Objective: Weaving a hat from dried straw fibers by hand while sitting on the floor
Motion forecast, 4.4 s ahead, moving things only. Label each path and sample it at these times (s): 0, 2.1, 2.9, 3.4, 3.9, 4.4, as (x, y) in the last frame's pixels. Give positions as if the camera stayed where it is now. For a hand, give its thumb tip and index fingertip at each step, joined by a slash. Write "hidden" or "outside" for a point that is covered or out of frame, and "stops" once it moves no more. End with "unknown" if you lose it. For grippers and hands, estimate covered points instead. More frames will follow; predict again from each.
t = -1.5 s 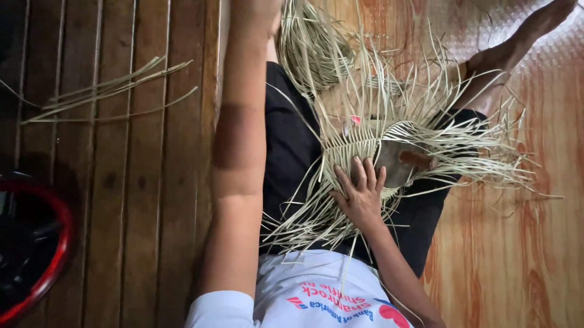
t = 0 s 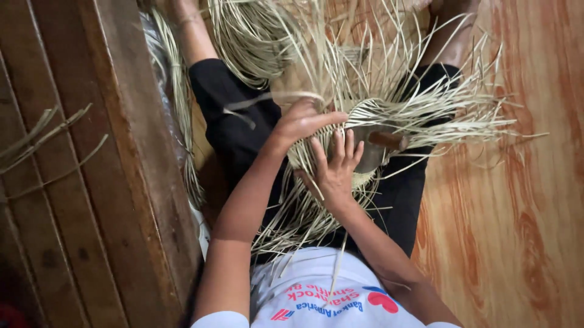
partly woven straw hat: (351, 137) (349, 139) (339, 145) (338, 144) (325, 145) (330, 142)
left hand: (339, 120)/(332, 118) (148, 98)/(143, 91) outside unknown
right hand: (295, 168)/(311, 138) (303, 168)/(312, 140) (303, 168)/(312, 142) (292, 172)/(313, 142) (322, 163)/(334, 134) (331, 150)/(337, 130)

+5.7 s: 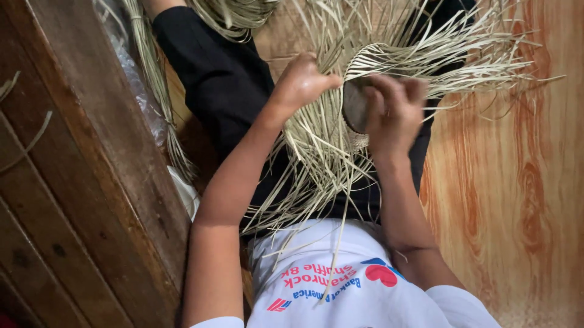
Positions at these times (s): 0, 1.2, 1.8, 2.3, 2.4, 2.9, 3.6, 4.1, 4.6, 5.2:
partly woven straw hat: (345, 96) (331, 98) (333, 99) (334, 99) (333, 98) (329, 103) (325, 110) (314, 114) (308, 115) (316, 109)
left hand: (338, 81)/(315, 78) (300, 101)/(297, 114) (315, 90)/(301, 86) (322, 88)/(317, 82) (323, 90)/(320, 77) (323, 82)/(303, 87) (267, 85)/(267, 83) (272, 128)/(275, 128) (274, 131)/(273, 131) (198, 164)/(201, 166)
right hand: (370, 85)/(382, 77) (366, 97)/(370, 89) (359, 104)/(352, 95) (326, 96)/(326, 79) (321, 104)/(329, 89) (266, 159)/(259, 153) (249, 180)/(248, 177) (248, 199)/(239, 193) (270, 126)/(272, 120) (266, 122)/(267, 117)

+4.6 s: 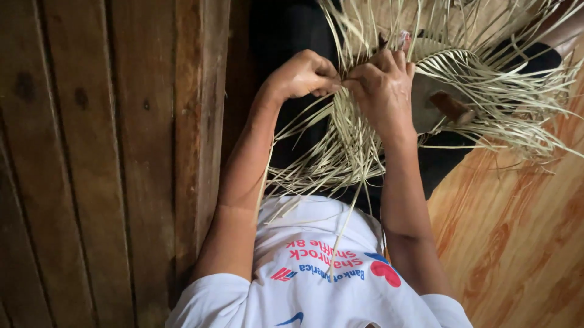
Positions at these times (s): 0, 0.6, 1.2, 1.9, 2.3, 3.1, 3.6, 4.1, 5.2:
partly woven straw hat: (388, 91) (392, 90) (393, 94) (404, 93) (405, 91) (403, 94) (407, 85) (377, 82) (397, 78)
round gray weight with wooden handle: (433, 105) (433, 105) (433, 105) (433, 105) (433, 105) (433, 105) (433, 105) (433, 105) (448, 95)
left hand: (339, 89)/(336, 89) (227, 82)/(230, 86) (303, 65)/(310, 58) (340, 85)/(346, 87) (339, 78)/(354, 68) (349, 87)/(348, 85) (342, 78)/(341, 78) (329, 63)/(330, 57) (346, 61)/(345, 60)
right hand: (346, 81)/(353, 76) (341, 75)/(345, 70) (345, 76)/(350, 71) (357, 82)/(363, 78) (358, 82)/(362, 79) (361, 79)/(363, 76) (428, 93)/(434, 86) (548, 160)/(554, 162) (461, 97)/(484, 87)

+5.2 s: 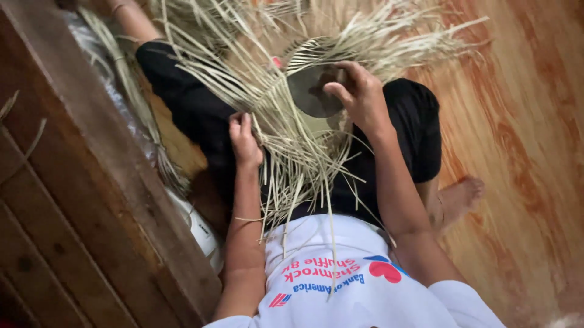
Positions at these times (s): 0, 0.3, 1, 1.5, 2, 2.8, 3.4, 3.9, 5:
partly woven straw hat: (294, 96) (290, 91) (291, 90) (296, 93) (282, 103) (282, 106) (281, 104) (278, 104) (276, 106)
round gray weight with wooden handle: (318, 89) (313, 88) (314, 90) (293, 97) stops
left hand: (248, 114)/(247, 113) (246, 114)/(246, 114) (247, 118)/(248, 119) (251, 117)/(250, 115) (241, 120)/(246, 115) (249, 123)/(251, 119) (242, 122)/(249, 118) (244, 129)/(239, 130) (239, 127)/(247, 124)
right hand: (327, 84)/(339, 65) (322, 72)/(331, 68) (328, 69)/(335, 67) (319, 76)/(328, 61) (250, 112)/(250, 106) (247, 117)/(248, 112) (246, 117)/(247, 113) (248, 120)/(248, 116) (247, 123)/(247, 120)

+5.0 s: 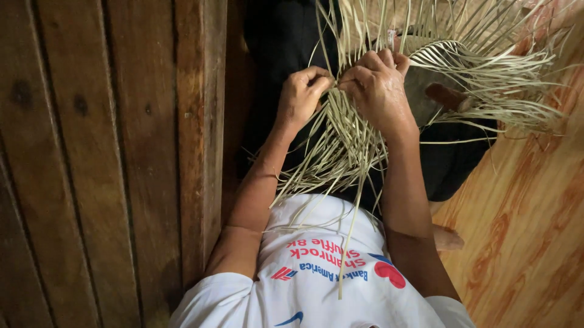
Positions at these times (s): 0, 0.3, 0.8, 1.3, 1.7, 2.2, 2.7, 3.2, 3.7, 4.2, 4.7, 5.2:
partly woven straw hat: (381, 89) (383, 91) (384, 90) (384, 90) (393, 82) (393, 91) (390, 90) (386, 86) (391, 89) (387, 86) (379, 87) (391, 90)
round gray weight with wooden handle: (425, 95) (425, 95) (425, 95) (425, 95) (425, 95) (427, 107) (419, 105) (417, 103) (418, 104) (408, 103) (408, 103) (421, 109)
left hand: (327, 82)/(333, 84) (329, 81)/(330, 91) (328, 87)/(336, 77) (333, 87)/(334, 85) (334, 81)/(334, 82) (333, 83)/(330, 84) (325, 82)/(324, 80) (319, 80)/(319, 80) (326, 84)/(326, 83) (324, 83)/(323, 81) (318, 81)/(318, 79) (327, 85)/(330, 83)
right hand: (341, 84)/(343, 82) (342, 79)/(345, 77) (340, 78)/(346, 77) (340, 78)/(345, 74) (411, 80)/(417, 68) (445, 95)/(460, 100) (449, 93)/(448, 99) (446, 94)/(445, 99) (453, 99)/(451, 104) (442, 97)/(455, 92) (428, 103)/(445, 101) (437, 105)/(454, 109)

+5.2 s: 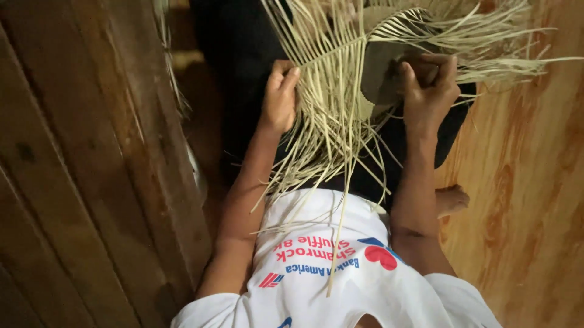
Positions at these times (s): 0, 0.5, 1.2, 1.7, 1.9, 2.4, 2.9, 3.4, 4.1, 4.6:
partly woven straw hat: (358, 62) (356, 61) (350, 65) (339, 72) (345, 68) (351, 72) (350, 66) (342, 64) (344, 62) (347, 65)
round gray weight with wooden handle: (389, 73) (393, 65) (362, 72) stops
left hand: (294, 74)/(297, 71) (294, 72)/(293, 71) (289, 74)/(289, 71) (289, 76)/(291, 74) (291, 76)/(292, 73) (292, 81)/(305, 70) (297, 73)/(299, 67) (310, 86)/(296, 71) (297, 66)/(297, 62) (286, 79)/(304, 63)
right hand: (405, 65)/(422, 63) (404, 64)/(423, 58) (355, 87)/(355, 41) (399, 28)/outside (349, 78)/(344, 43) (336, 67)/(320, 57) (311, 65)/(313, 59) (296, 84)/(301, 83) (306, 55)/(304, 57) (306, 58)/(313, 68)

